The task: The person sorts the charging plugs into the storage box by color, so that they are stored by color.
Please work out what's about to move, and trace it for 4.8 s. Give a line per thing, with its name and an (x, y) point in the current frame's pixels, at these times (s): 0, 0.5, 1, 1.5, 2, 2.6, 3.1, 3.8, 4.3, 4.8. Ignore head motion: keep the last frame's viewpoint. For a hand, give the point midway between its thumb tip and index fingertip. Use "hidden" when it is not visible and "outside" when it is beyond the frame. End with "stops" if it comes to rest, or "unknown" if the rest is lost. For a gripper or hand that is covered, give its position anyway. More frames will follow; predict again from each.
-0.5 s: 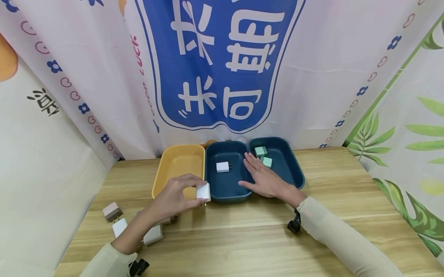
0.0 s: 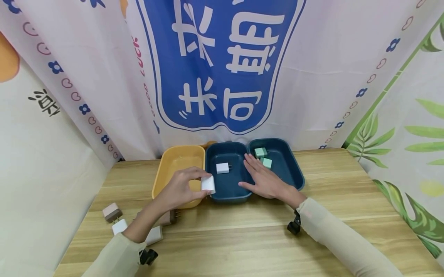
white charging plug: (208, 185) (209, 179) (211, 175) (214, 173) (216, 171) (217, 172) (217, 174) (217, 178) stops
left hand: (206, 185) (206, 179) (208, 174) (210, 173) (212, 171) (214, 171) (214, 173) (213, 170) (210, 172) (204, 179)

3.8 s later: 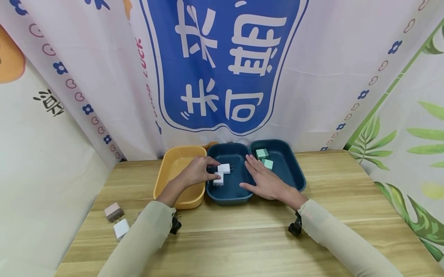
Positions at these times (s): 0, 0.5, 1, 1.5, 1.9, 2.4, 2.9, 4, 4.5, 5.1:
left hand: (215, 171) (211, 172) (205, 179) (196, 186) (187, 194) (174, 208) (162, 221) (153, 236) stops

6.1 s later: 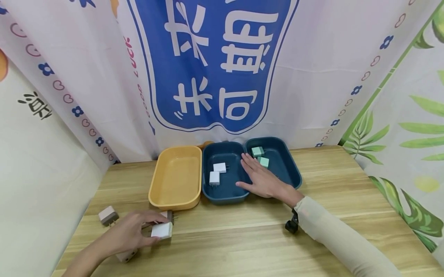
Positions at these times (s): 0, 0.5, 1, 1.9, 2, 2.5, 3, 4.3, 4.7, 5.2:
white charging plug: (162, 231) (172, 224) (183, 215) (200, 190) (201, 188) (206, 181) (213, 176) (225, 172) (226, 172) (230, 178)
left hand: (160, 231) (170, 225) (181, 215) (198, 191) (199, 189) (204, 182) (210, 176) (222, 171) stops

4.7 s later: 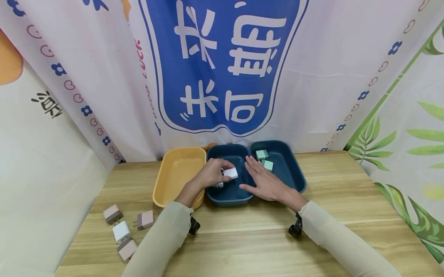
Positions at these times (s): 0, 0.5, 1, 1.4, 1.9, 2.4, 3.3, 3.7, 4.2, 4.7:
left hand: (227, 173) (227, 173) (226, 173) (226, 173) (219, 175) (210, 179) (186, 189) (173, 194) (150, 204) (132, 214)

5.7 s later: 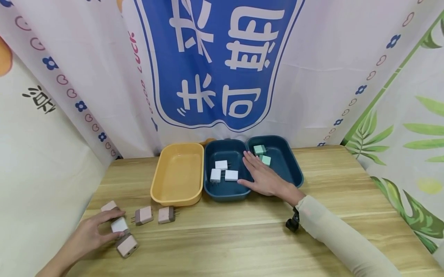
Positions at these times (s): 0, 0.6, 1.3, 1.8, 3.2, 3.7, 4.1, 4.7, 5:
white charging plug: (119, 225) (119, 226) (120, 221) (121, 210) (166, 187) (181, 182) (196, 179) (213, 177) (218, 179)
left hand: (118, 224) (118, 225) (117, 222) (118, 212) (162, 188) (178, 183) (193, 180) (210, 178) (215, 179)

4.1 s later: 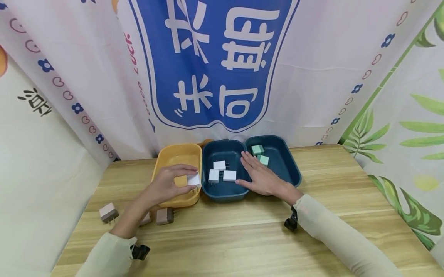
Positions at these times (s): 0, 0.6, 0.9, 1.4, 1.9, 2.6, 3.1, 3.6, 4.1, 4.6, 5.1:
white charging plug: (194, 180) (210, 178) (216, 179) (221, 183) (222, 187) (220, 188) (220, 188) (220, 188) (220, 188) hidden hidden
left hand: (191, 181) (208, 178) (213, 179) (218, 182) (218, 181) (208, 180) (186, 187) (165, 192) (147, 202) (146, 212) (153, 217)

